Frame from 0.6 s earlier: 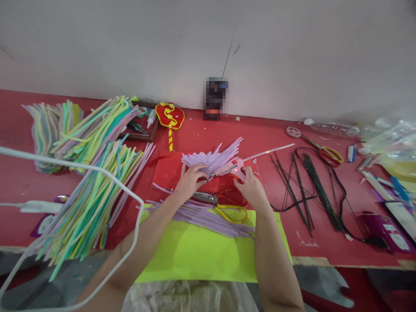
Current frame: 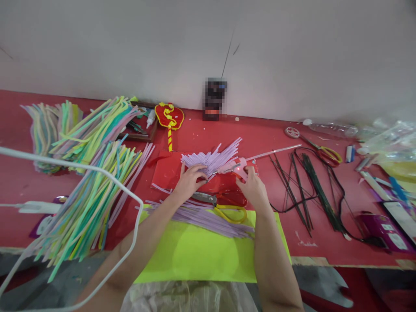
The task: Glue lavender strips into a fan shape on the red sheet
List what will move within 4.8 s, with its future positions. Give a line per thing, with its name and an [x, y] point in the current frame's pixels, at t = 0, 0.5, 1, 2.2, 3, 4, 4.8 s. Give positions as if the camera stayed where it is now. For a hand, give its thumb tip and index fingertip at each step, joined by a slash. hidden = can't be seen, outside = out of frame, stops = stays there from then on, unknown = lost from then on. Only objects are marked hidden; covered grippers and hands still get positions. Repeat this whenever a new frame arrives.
pink hot glue gun: [237, 167] [240, 166] [241, 166] [244, 166] [247, 165] [250, 166] [252, 165]
left hand: [205, 181]/[207, 181] [204, 180]/[209, 177] [204, 181]/[210, 176] stops
right hand: [237, 178]/[241, 170] [240, 177]/[244, 171] [240, 178]/[245, 171] [241, 177]/[247, 170] [243, 176]/[249, 169] [247, 176]/[252, 170] [249, 177]/[255, 171]

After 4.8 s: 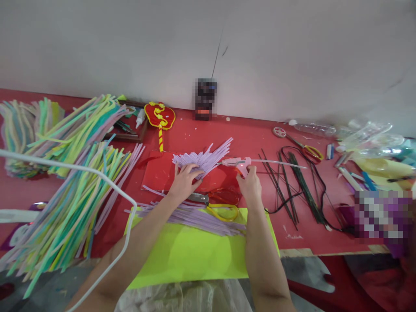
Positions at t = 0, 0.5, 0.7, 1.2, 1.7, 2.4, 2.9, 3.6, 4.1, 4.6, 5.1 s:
pink hot glue gun: [241, 164] [245, 163] [246, 166] [245, 171] stops
right hand: [240, 176]/[245, 169] [241, 174]/[249, 169] [243, 176]/[250, 170] [240, 178]/[251, 174] [228, 170]/[226, 170] [213, 177]/[207, 176] [231, 167]/[224, 166] [219, 163]/[214, 163] [219, 161]/[215, 163] [224, 156]/[221, 158] [222, 159]/[219, 160]

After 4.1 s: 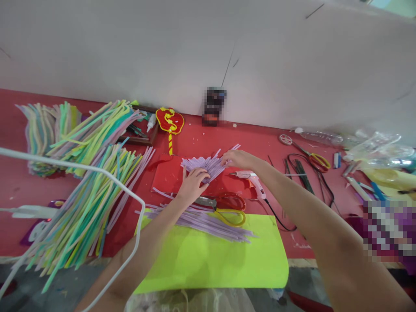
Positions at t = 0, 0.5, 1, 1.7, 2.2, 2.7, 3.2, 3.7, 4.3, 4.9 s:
right hand: [226, 166]/[223, 168] [232, 162]/[229, 163] [229, 164]/[226, 165] [230, 163]/[228, 167] [230, 163]/[228, 167] [229, 164]/[227, 166] [227, 163]/[219, 163] [219, 174]/[214, 173] [212, 184]/[204, 184] [217, 181]/[213, 182]

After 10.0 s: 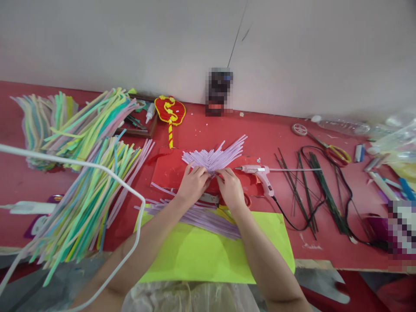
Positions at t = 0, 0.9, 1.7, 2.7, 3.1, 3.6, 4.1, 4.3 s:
pink hot glue gun: [260, 172] [260, 172] [260, 172] [259, 171] [259, 171] [261, 163] [236, 168] [235, 168]
right hand: [220, 177]/[213, 172] [220, 176]/[214, 173] [220, 176]/[213, 173] [260, 174]/[266, 177] [255, 172]/[261, 181] [260, 167]/[263, 171] [234, 181]/[240, 170] [234, 181]/[239, 171]

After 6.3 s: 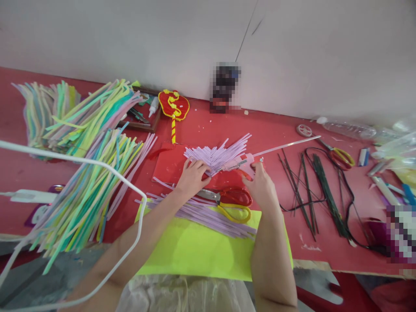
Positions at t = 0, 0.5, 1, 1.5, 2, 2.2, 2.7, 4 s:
pink hot glue gun: [244, 164] [255, 163] [254, 163] [256, 162] [256, 162] [256, 162] [255, 162] [246, 160]
left hand: [209, 177]/[211, 173] [209, 177]/[210, 173] [208, 176]/[210, 173] [208, 177]/[211, 173] [208, 176]/[210, 173] [208, 177]/[211, 173] [208, 176]/[210, 173] [194, 164]/[194, 157]
right hand: [244, 175]/[248, 168] [250, 175]/[259, 166] [250, 174]/[259, 166] [251, 174]/[260, 166] [251, 174]/[260, 166] [251, 174]/[260, 166] [250, 174]/[259, 166] [241, 171]/[250, 165]

